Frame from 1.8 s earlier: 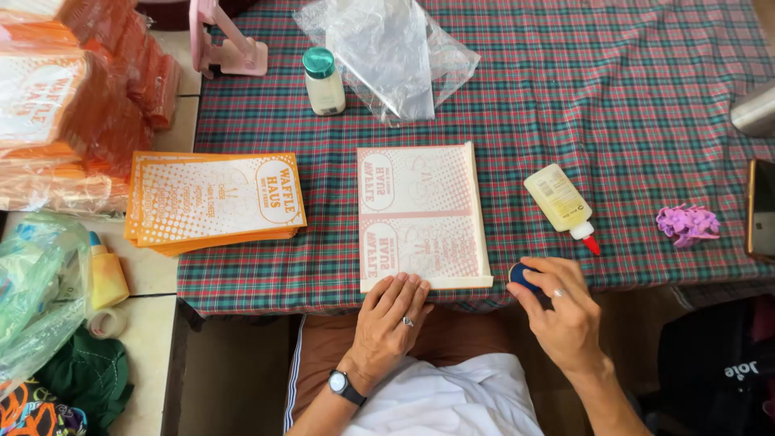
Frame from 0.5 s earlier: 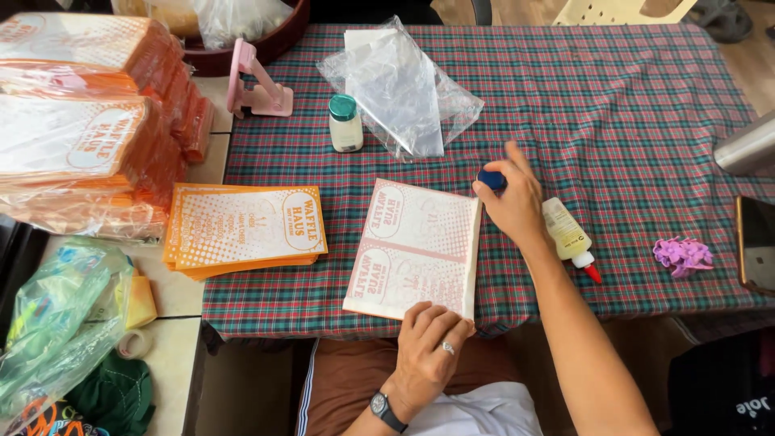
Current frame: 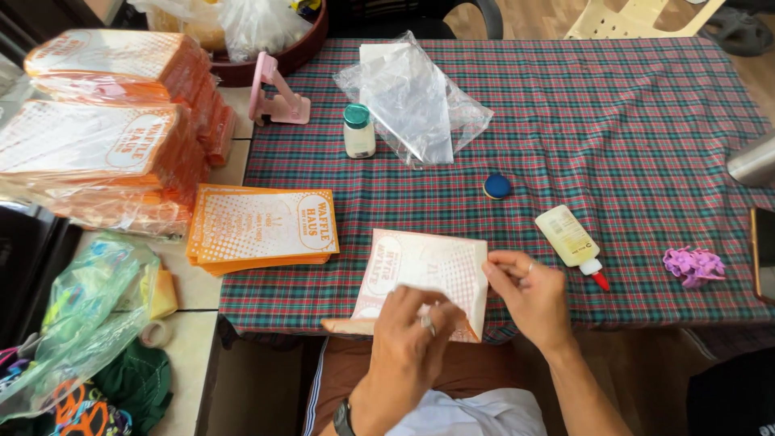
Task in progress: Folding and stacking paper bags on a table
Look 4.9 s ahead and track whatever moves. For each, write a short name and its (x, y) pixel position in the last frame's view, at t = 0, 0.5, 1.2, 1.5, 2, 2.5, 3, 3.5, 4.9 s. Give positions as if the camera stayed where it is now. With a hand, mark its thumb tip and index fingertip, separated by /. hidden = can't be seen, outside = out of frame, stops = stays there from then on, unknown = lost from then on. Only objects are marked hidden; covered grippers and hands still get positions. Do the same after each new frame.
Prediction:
small batch of orange Waffle Haus paper bags: (418, 285) (417, 315) (429, 310) (443, 336) (451, 350) (455, 346) (480, 244) (446, 261) (448, 259)
left hand: (454, 311)/(456, 316) (460, 301)/(465, 278) (447, 275)/(444, 274) (451, 288)/(448, 290) (468, 315)/(461, 306) (459, 305)/(453, 303) (461, 284)/(471, 280) (421, 324)/(430, 315) (429, 309)/(434, 281)
right hand: (488, 269)/(488, 258) (477, 314)/(476, 299) (489, 334)/(489, 326) (511, 347)/(510, 343) (522, 357)/(518, 349) (509, 345)/(513, 327) (549, 279)/(547, 282) (482, 315)/(472, 313) (491, 193)/(497, 185)

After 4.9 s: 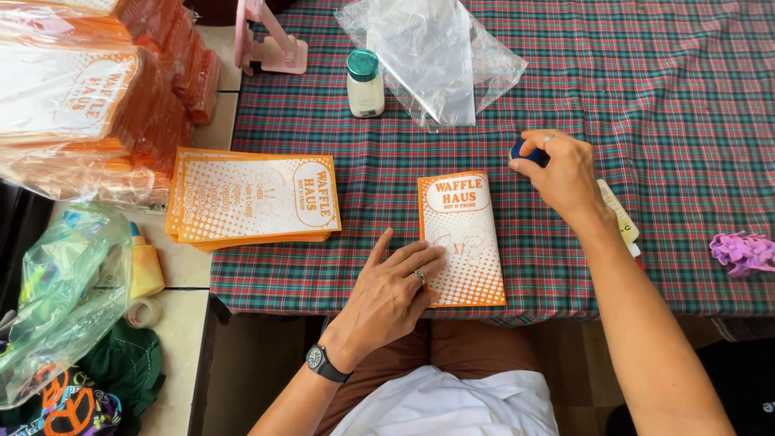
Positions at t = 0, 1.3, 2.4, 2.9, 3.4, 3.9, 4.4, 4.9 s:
round blue lid: (528, 153) (501, 183) (481, 283) (501, 286) (501, 206) (470, 295) (592, 258) (603, 268)
small batch of orange Waffle Haus paper bags: (461, 240) (458, 238) (459, 232) (458, 236) (461, 234) (457, 237) (460, 240) (522, 303)
left hand: (438, 295)/(445, 263) (420, 293)/(465, 281) (439, 289)/(443, 240) (438, 288)/(443, 242) (443, 288)/(447, 242) (437, 290)/(437, 233) (474, 313)/(475, 280) (484, 298)/(495, 288)
right hand: (514, 161)/(522, 153) (481, 192)/(490, 176) (465, 296)/(469, 283) (480, 307)/(486, 291) (484, 213)/(489, 197) (455, 313)/(458, 295) (587, 272)/(572, 262) (598, 294)/(629, 220)

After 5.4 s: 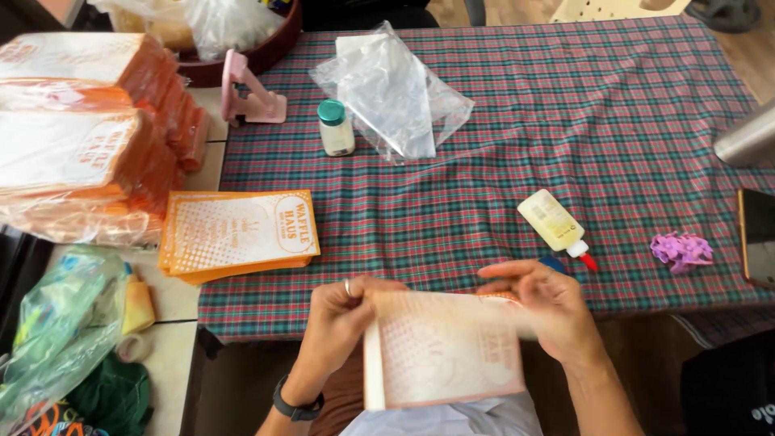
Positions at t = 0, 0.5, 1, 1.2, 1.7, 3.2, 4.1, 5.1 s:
small batch of orange Waffle Haus paper bags: (443, 345) (429, 314) (218, 304) (299, 307) (407, 300) (298, 299) (241, 296) (261, 290)
left hand: (380, 298)/(403, 293) (361, 288)/(370, 296) (146, 310)/(157, 330) (223, 298)/(219, 327) (328, 279)/(338, 287) (220, 293)/(229, 302) (168, 303)/(178, 295) (190, 296)/(196, 315)
right hand: (520, 280)/(494, 276) (486, 288)/(492, 267) (475, 249)/(467, 250) (476, 249)/(454, 248) (474, 258)/(481, 225) (492, 260)/(456, 264) (489, 256)/(482, 258) (508, 243)/(504, 242)

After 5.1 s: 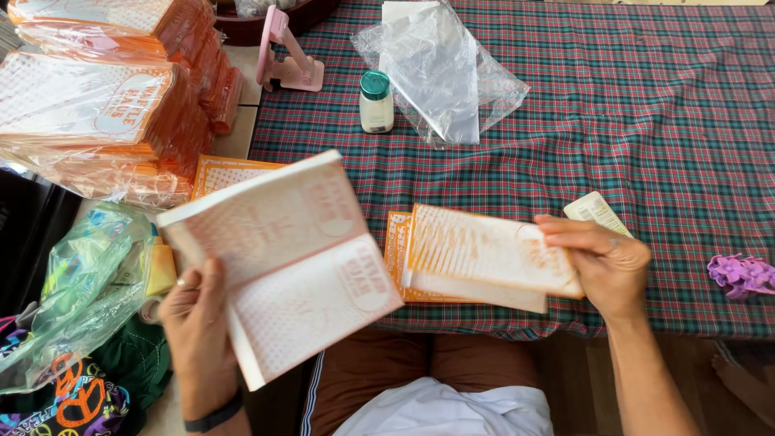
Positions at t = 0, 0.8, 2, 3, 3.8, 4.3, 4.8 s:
small batch of orange Waffle Haus paper bags: (287, 264) (444, 297) (446, 265) (481, 264) (453, 263) stops
left hand: (216, 264)/(222, 283) (362, 268)/(367, 283) (323, 252)/(324, 273) (422, 316)/(450, 233) (445, 284)/(433, 231) (468, 313)/(436, 234) (440, 307)/(448, 236)
right hand: (554, 243)/(549, 242) (510, 269)/(520, 241) (557, 241)/(575, 222) (543, 251)/(534, 244) (470, 288)/(476, 231) (465, 299)/(475, 234) (487, 302)/(478, 291)

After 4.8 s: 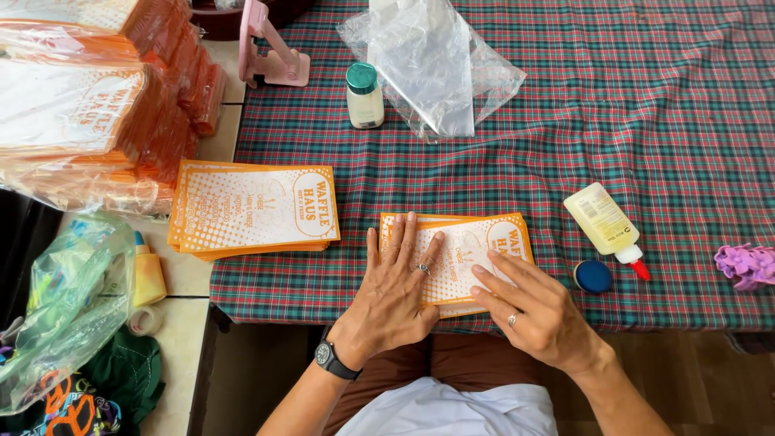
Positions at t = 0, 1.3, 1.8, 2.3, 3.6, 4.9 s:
left hand: (436, 307)/(442, 234) (412, 306)/(406, 307) (464, 286)/(409, 224) (434, 319)/(383, 241) outside unknown
right hand: (483, 303)/(474, 292) (438, 298)/(443, 231) (450, 306)/(458, 229) (470, 258)/(455, 213) outside outside

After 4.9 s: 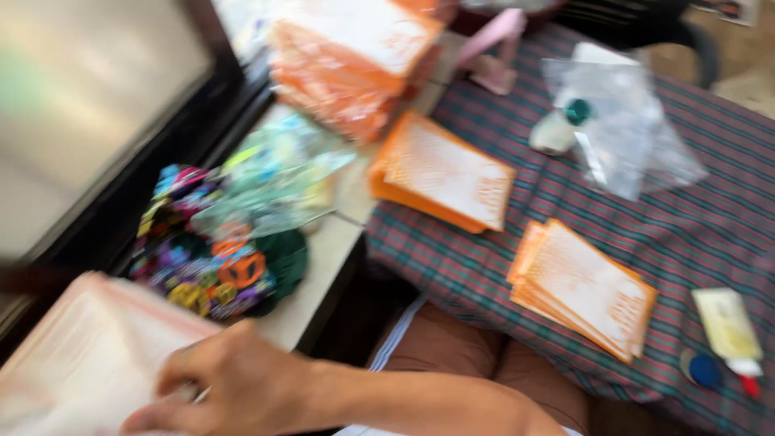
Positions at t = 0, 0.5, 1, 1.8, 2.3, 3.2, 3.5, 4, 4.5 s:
small batch of orange Waffle Haus paper bags: (584, 288) (584, 288) (584, 288) (584, 288) (584, 288) (589, 285) (589, 290) (567, 202) (520, 134)
unfolded Waffle Haus printed sheet: (97, 357) (415, 309) (675, 270) (640, 292) (650, 292) (651, 289) (659, 286) (681, 286) (658, 281)
right hand: (151, 413)/(163, 394) (379, 338)/(329, 338) (761, 352)/outside (697, 370)/(705, 363) (707, 370)/(727, 362) (669, 347)/(678, 345) (668, 348)/(680, 348) (674, 344)/(689, 343) (661, 341)/(675, 343)

